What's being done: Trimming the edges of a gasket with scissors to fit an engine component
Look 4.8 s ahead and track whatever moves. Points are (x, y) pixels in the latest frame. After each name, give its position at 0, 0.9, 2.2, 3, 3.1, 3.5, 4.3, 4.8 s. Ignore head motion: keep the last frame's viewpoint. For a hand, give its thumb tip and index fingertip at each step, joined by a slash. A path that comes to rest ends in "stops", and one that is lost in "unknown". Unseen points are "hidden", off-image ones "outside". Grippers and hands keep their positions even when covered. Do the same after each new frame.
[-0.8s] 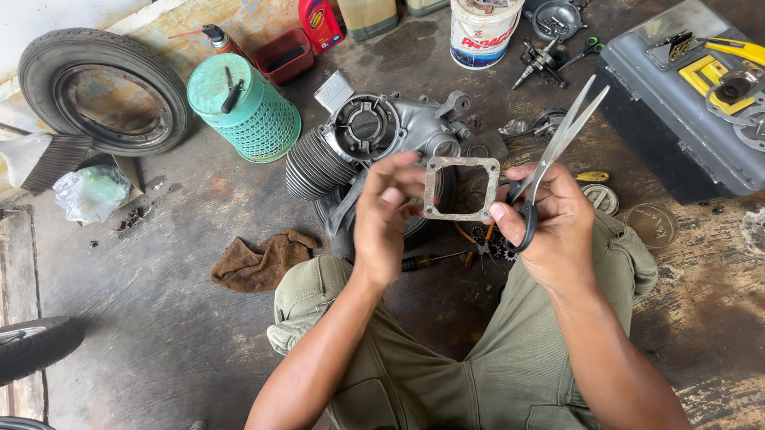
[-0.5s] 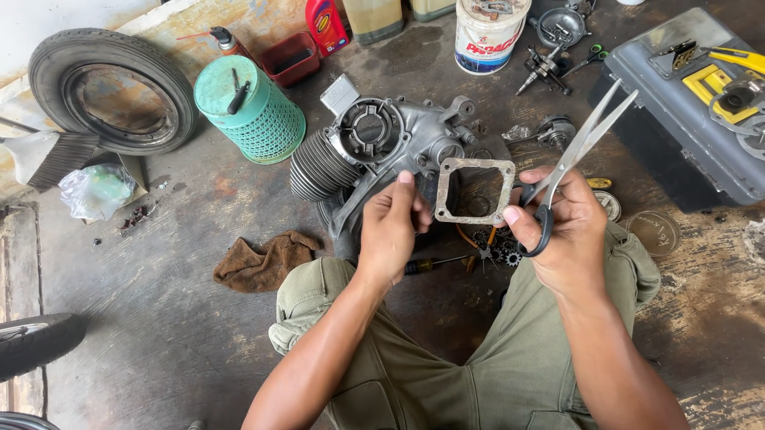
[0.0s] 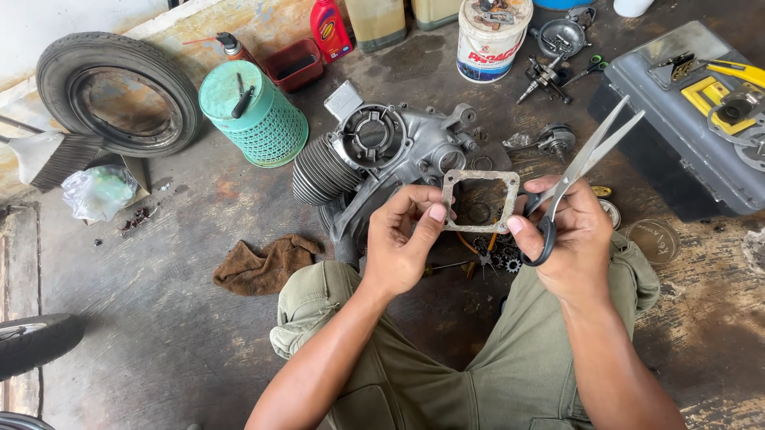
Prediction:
square gasket with corner holes: (480, 201) (464, 223) (474, 211) (493, 202) (501, 201) (499, 195) (412, 165) (419, 170)
black-handled scissors: (565, 183) (540, 194) (555, 183) (599, 169) (597, 171) (599, 179) (494, 206) (481, 198)
left hand: (441, 210)/(449, 201) (445, 199)/(445, 202) (439, 203)/(442, 198) (451, 222)/(457, 216) (457, 223)/(458, 224) (460, 226)/(465, 221) (432, 191)/(423, 187) (434, 198)/(410, 176)
right hand: (513, 219)/(536, 188) (498, 238)/(515, 203) (510, 224)/(531, 192) (543, 203)/(565, 169) (551, 217)/(559, 176) (537, 226)/(558, 183) (477, 228)/(513, 198) (486, 212)/(501, 194)

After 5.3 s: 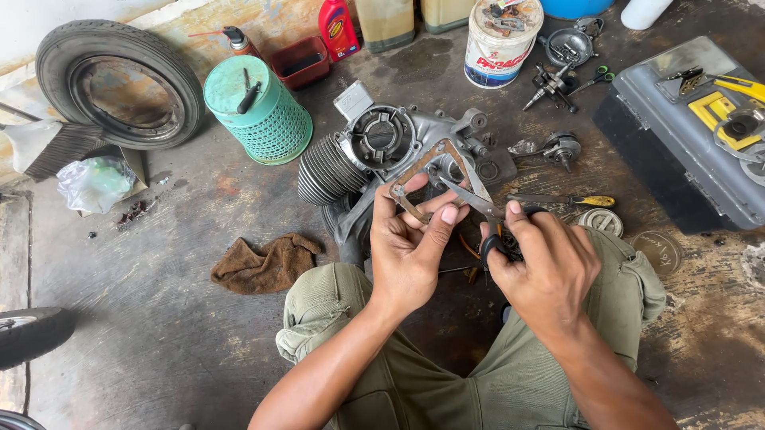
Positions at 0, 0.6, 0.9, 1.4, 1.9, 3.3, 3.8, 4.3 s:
square gasket with corner holes: (433, 180) (433, 176) (431, 173) (431, 174) (469, 192) (470, 193) (484, 188) (471, 194)
black-handled scissors: (491, 210) (493, 213) (493, 214) (489, 214) (558, 178) (547, 183) (569, 178) (568, 179)
left hand: (450, 212)/(422, 182) (446, 209)/(416, 178) (448, 206)/(418, 179) (449, 202)/(422, 177) (475, 219)/(470, 199) (488, 221)/(483, 220) (505, 226)/(498, 219) (478, 225)/(473, 228)
right hand: (505, 228)/(509, 212) (514, 225)/(509, 222) (511, 226)/(510, 219) (498, 227)/(508, 213) (505, 213)/(539, 179) (500, 215)/(536, 185) (518, 213)/(547, 189) (508, 217)/(550, 184)

